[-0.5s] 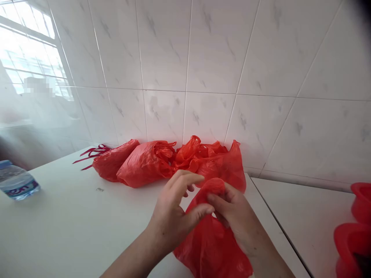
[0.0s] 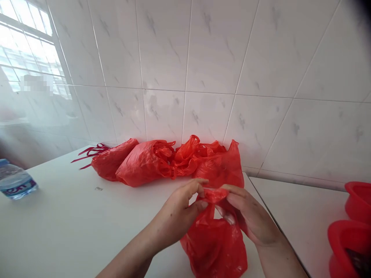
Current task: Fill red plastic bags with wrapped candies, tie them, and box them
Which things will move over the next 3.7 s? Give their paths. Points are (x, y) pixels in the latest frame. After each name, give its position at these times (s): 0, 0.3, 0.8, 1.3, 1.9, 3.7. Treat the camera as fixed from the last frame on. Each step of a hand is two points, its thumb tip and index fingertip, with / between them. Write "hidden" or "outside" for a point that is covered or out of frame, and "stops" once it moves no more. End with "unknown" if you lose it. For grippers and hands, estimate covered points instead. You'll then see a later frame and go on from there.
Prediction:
red plastic bag: (214, 243) (215, 245) (214, 246) (211, 235) (200, 231) (55, 217)
left hand: (202, 202)/(205, 205) (202, 204)/(203, 207) (201, 203)/(201, 208) (183, 267)/(181, 263) (164, 220)/(170, 228) (161, 217)/(169, 212)
right hand: (223, 190)/(222, 206) (219, 204)/(215, 195) (216, 192)/(210, 190) (218, 189)/(217, 189) (224, 194)/(226, 202) (212, 136)/(212, 134)

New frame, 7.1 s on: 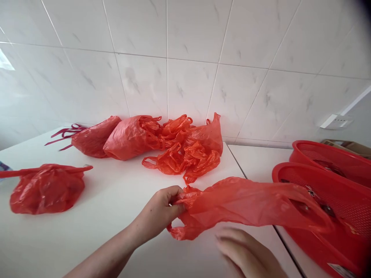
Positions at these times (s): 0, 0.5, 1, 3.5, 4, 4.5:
red plastic bag: (243, 205) (198, 210) (205, 215) hidden hidden (213, 202)
handful of wrapped candies: (316, 200) (316, 200) (316, 200) hidden (287, 186) (293, 165)
left hand: (185, 207)/(186, 210) (161, 185)/(163, 175) (174, 203)/(187, 200) unknown

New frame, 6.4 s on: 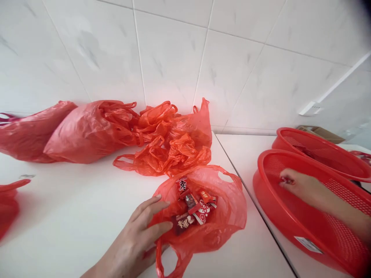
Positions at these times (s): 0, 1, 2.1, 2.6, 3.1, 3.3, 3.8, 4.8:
red plastic bag: (200, 212) (193, 220) (195, 228) (177, 233) (172, 231) (173, 224) (172, 227) (186, 215)
small red and orange wrapped candy: (286, 180) (201, 212) hidden hidden hidden hidden hidden hidden
left hand: (165, 236)/(174, 225) (159, 235)/(168, 229) (146, 175)/(145, 147) (174, 188)/(184, 167) (167, 167)/(164, 176) (168, 162)/(163, 174) (168, 175)/(159, 185) unknown
right hand: (278, 178)/(287, 183) (217, 181)/(213, 163) (238, 143)/(198, 122) (177, 157)/(189, 180) (199, 161)/(174, 170) (186, 170)/(174, 153) (179, 168)/(167, 168) (192, 152)/(190, 152)

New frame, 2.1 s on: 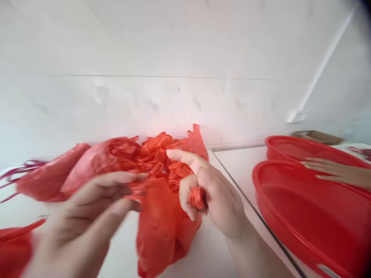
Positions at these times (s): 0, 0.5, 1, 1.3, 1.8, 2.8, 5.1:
red plastic bag: (165, 225) (153, 228) (153, 232) (156, 230) (159, 237) (175, 231) (23, 255)
left hand: (139, 197)/(139, 176) (162, 206)/(165, 187) (159, 190)/(158, 198) (159, 185)/(157, 196) (163, 197)/(154, 207) unknown
right hand: (192, 167)/(170, 156) (164, 180)/(176, 198) (182, 182)/(163, 191) (176, 191)/(166, 177) (172, 190)/(161, 190) (186, 174)/(184, 174) (201, 168)/(201, 172)

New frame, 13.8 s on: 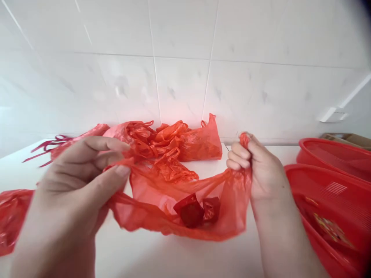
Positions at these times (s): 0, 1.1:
left hand: (135, 167)/(121, 148) (179, 178)/(177, 184)
right hand: (240, 136)/(244, 144) (202, 175)/(190, 189)

